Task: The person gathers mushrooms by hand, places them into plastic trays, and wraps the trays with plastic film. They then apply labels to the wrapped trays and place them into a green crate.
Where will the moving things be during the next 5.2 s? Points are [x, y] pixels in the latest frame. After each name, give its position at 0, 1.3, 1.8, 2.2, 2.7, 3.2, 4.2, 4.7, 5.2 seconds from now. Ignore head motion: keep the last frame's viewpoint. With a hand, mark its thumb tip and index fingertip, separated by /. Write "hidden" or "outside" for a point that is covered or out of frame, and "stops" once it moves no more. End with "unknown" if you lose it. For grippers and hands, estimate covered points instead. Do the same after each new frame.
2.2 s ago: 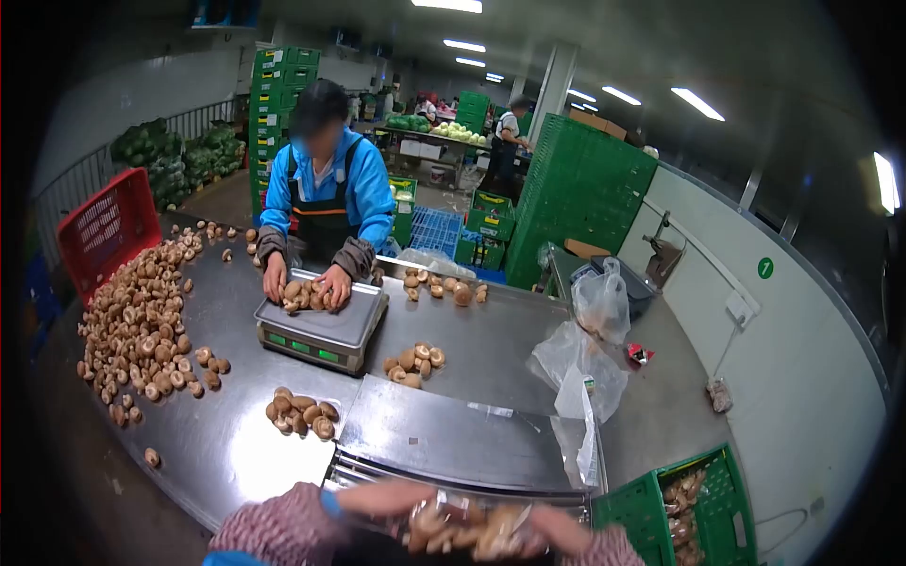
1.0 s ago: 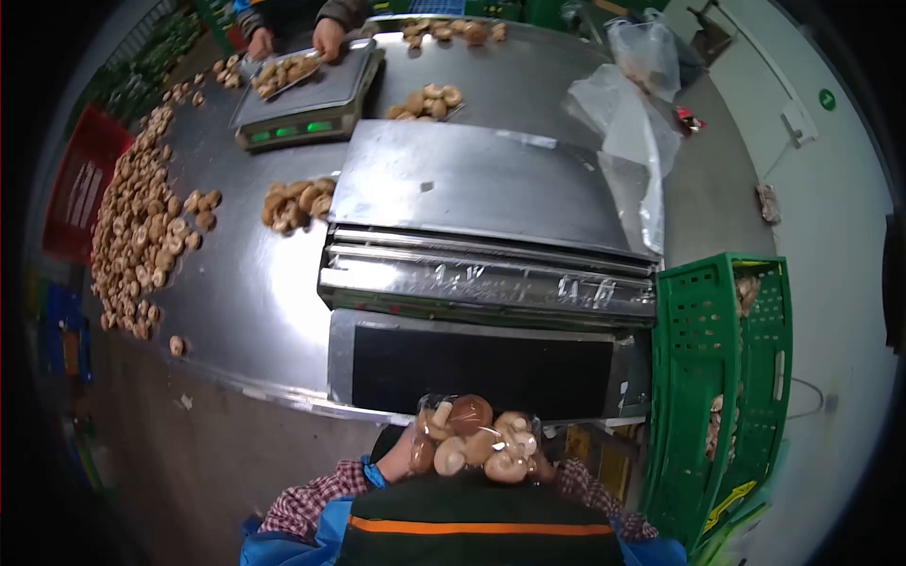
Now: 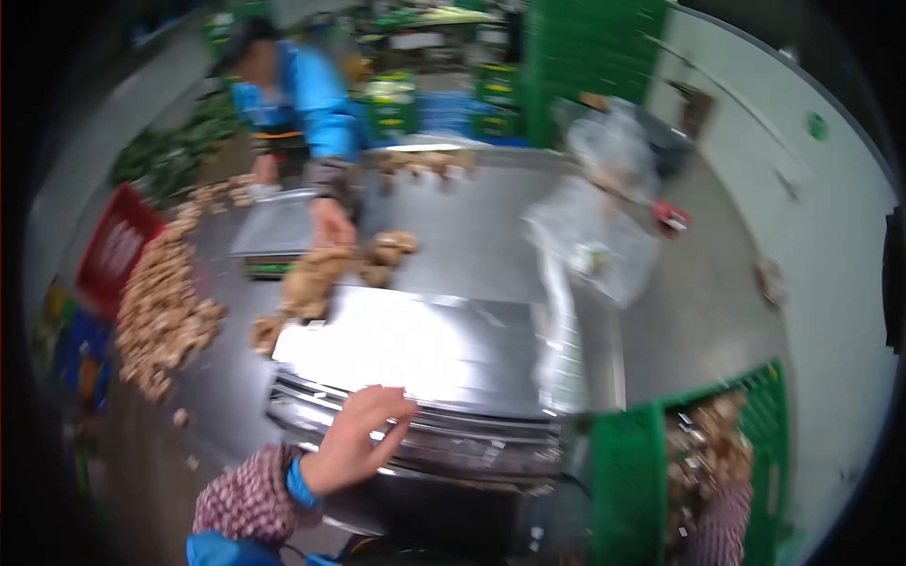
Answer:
clear tray of mushrooms: [314, 283] [373, 358] [377, 358] [377, 358] [376, 366] [335, 470] [389, 553] outside [713, 507]
clear plastic wrapping film: [446, 446] [446, 446] [427, 425] [404, 472] [442, 351] [416, 431] stops
left hand: [403, 425]/[409, 404] [365, 387]/[350, 317] [319, 411]/[309, 411] [199, 402]/[198, 430] [360, 322]/[376, 328] [316, 427]/[339, 443] [358, 540]/[369, 534] outside [439, 508]/[446, 507]
right hand: [725, 444]/[730, 438] [446, 405]/[478, 375] [472, 442]/[489, 449] [544, 464]/[549, 471] [447, 326]/[441, 326] [422, 447]/[414, 454] [433, 559]/[423, 559] outside [754, 495]/[739, 506]

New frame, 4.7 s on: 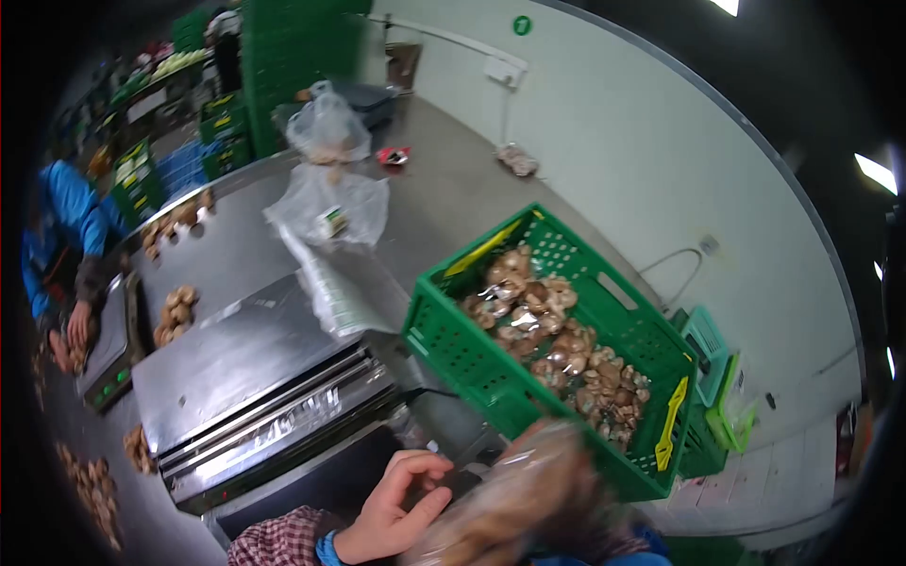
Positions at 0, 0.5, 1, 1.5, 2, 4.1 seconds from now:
clear tray of mushrooms: [507, 502] [587, 342] hidden hidden hidden hidden
clear tray of mushrooms: [139, 449] [139, 449] [139, 449] [154, 436] [107, 406] [221, 372]
clear plastic wrapping film: [276, 432] [276, 432] [276, 432] hidden hidden [241, 335]
left hand: [440, 500]/[442, 471] [320, 463]/[323, 458] [165, 528]/[155, 525] [127, 443]/[124, 442] [87, 429]/[77, 423] [157, 329]/[166, 320]
right hand: [582, 448]/[529, 438] [615, 311]/[611, 328] [476, 290]/[466, 289] [127, 408]/[145, 400] [91, 392]/[107, 366] [241, 277]/[240, 278]

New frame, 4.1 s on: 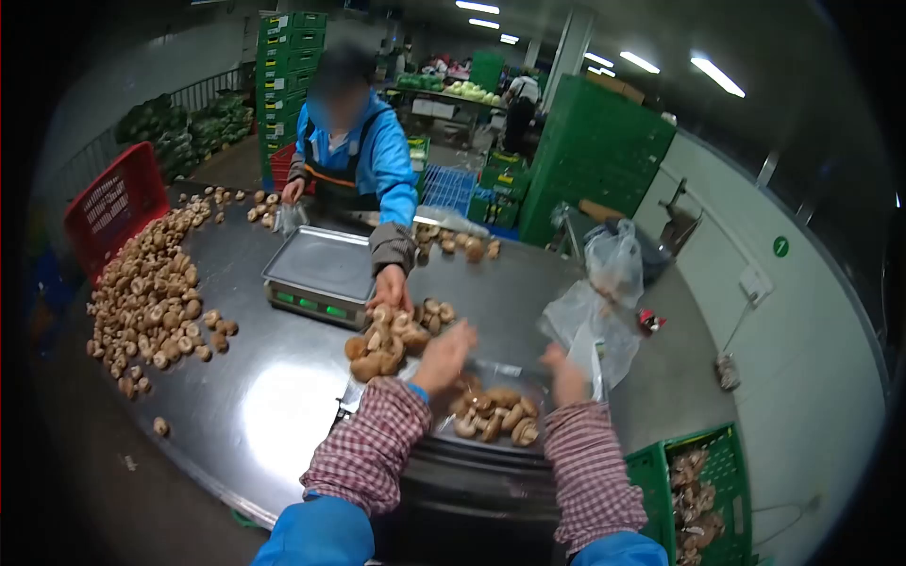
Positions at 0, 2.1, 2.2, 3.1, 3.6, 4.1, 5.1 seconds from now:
clear tray of mushrooms: [494, 413] [604, 542] [704, 548] hidden hidden hidden hidden
clear tray of mushrooms: [385, 341] [385, 341] [385, 341] [418, 381] [439, 404] [427, 404] [441, 407]
clear plastic wrapping film: [498, 389] [467, 475] stops
large brown mushroom: hidden hidden hidden hidden [420, 377] [397, 348] [410, 370]
left hand: [462, 342]/[470, 340] outside/[588, 537] [566, 565]/[596, 523] unknown
right hand: [559, 363]/[553, 361] [638, 538]/[609, 522] [729, 529]/[715, 516] unknown

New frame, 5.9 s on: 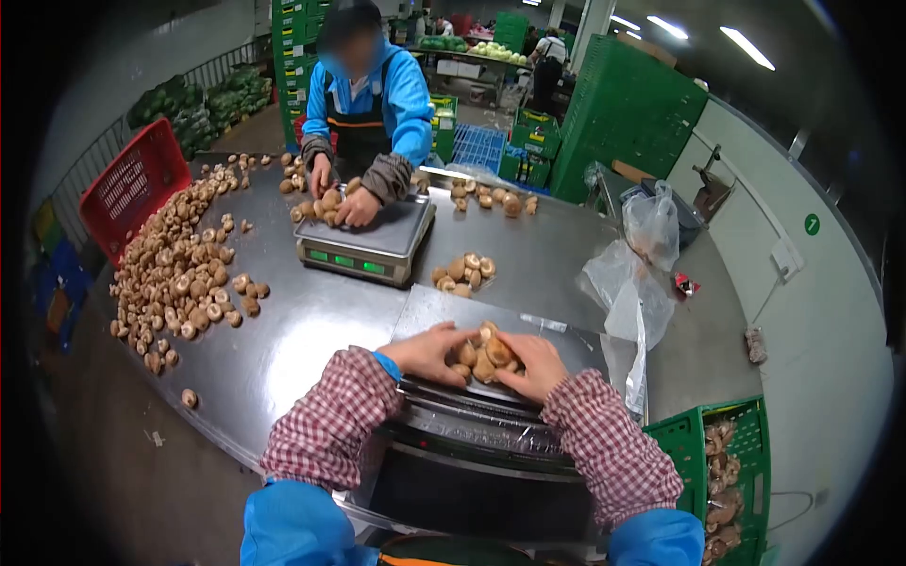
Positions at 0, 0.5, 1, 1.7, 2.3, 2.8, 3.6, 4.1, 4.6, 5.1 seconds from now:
clear tray of mushrooms: [486, 358] [511, 367] [521, 368] [521, 368] [540, 369] [537, 370] [527, 366] [501, 502] [472, 524] outside
clear plastic wrapping film: [474, 424] [474, 424] [474, 424] [474, 424] [474, 424] [515, 436] [529, 361] [502, 449] [496, 437] [496, 437]
small brown mushroom: [460, 372] [474, 377] [471, 370] [493, 338] [514, 361] hidden hidden hidden hidden hidden
left hand: [460, 385]/[475, 330] [475, 391]/[482, 343] [469, 377]/[478, 354] [494, 359]/[493, 334] [519, 383]/[513, 343] [440, 419]/[428, 428] [503, 325]/[507, 336] [454, 479]/[465, 472] [364, 470]/[373, 481] [490, 556]/[512, 543]
right hand: [502, 375]/[503, 337] [522, 359]/[529, 339] [603, 368]/[601, 355] [583, 329]/[580, 333] [571, 383]/[582, 355] [589, 450]/[595, 462] [580, 353]/[568, 347] [570, 475]/[554, 482] [600, 525]/[590, 537] [520, 565]/[500, 554]

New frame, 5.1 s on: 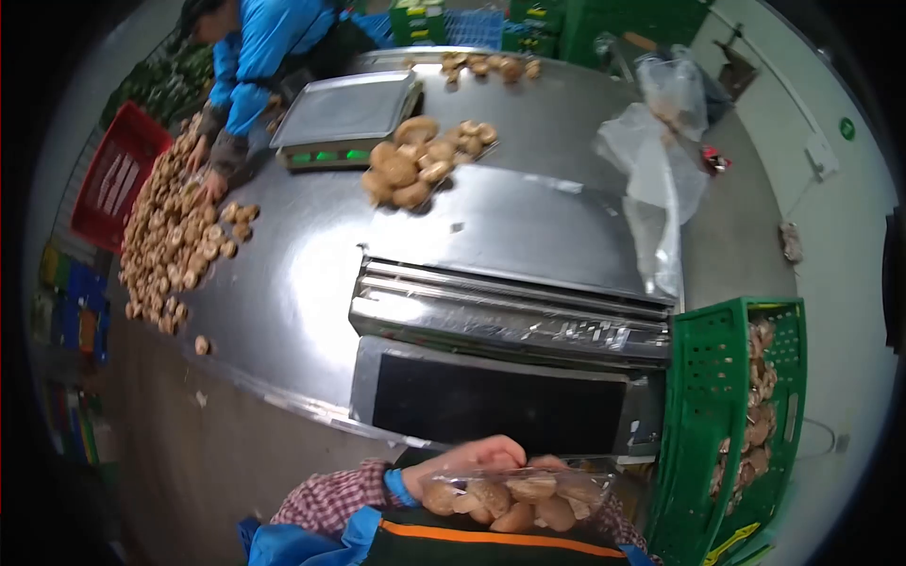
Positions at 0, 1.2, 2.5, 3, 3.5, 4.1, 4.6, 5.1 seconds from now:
clear tray of mushrooms: [406, 164] [527, 219] [546, 231] [544, 273] [514, 399] [479, 471] [567, 487] [758, 351]
clear tray of mushrooms: hidden hidden [303, 91] [303, 91] [303, 91] [303, 91] [303, 91] [397, 172]
clear plastic wrapping film: [512, 323] [512, 323] [553, 213] [547, 304] [525, 325] stops
left hand: [496, 483]/[526, 463] [526, 230]/[539, 183] [484, 149]/[503, 156] [487, 208]/[495, 248] [420, 358]/[429, 371] [468, 458]/[477, 463] [540, 426]/[577, 434] [415, 159]/[393, 121]
right hand: [536, 489]/[515, 472] [796, 442]/[798, 437] [609, 173]/[605, 171] [601, 243]/[579, 252] [586, 403]/[573, 404] [503, 463]/[496, 462] [602, 501]/[585, 473] [787, 360]/[777, 353]

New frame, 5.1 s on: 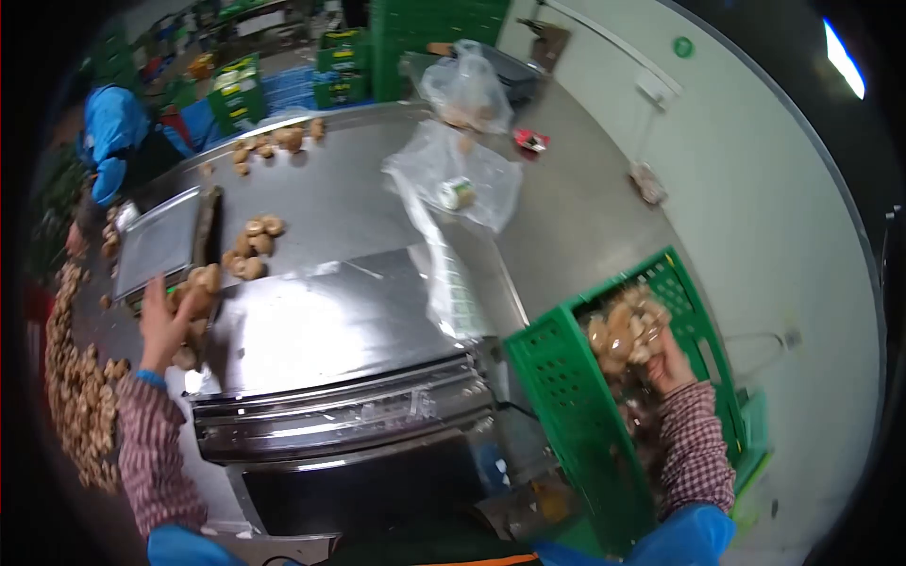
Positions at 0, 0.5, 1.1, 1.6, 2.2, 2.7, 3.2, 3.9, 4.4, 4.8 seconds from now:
clear tray of mushrooms: [191, 311] [274, 340] [262, 359] [267, 351] [269, 344] [283, 342] [283, 342] [297, 437] [345, 493] [360, 497]
clear plastic wrapping film: [347, 420] [347, 420] [347, 420] [347, 420] [347, 420] [337, 422] [307, 299] [310, 403] [296, 431] [296, 431]
round brown mushroom: hidden [332, 352] [367, 341] [393, 343] hidden hidden hidden hidden hidden hidden
left hand: [190, 302]/[165, 273] [294, 365]/[290, 305] [220, 419]/[198, 386] [248, 388]/[234, 357] [206, 427]/[193, 408] [234, 449]/[233, 456] [213, 281]/[230, 271] [242, 455]/[258, 417] [250, 475]/[266, 481] [273, 486]/[278, 485]
right hand: [668, 327]/[652, 324] [631, 310]/[633, 293] [373, 350]/[369, 332] [377, 354]/[384, 314] [260, 369]/[239, 326] [416, 421]/[439, 432] [341, 231]/[337, 225] [366, 379]/[362, 398] [444, 475]/[438, 479] [457, 488]/[455, 495]

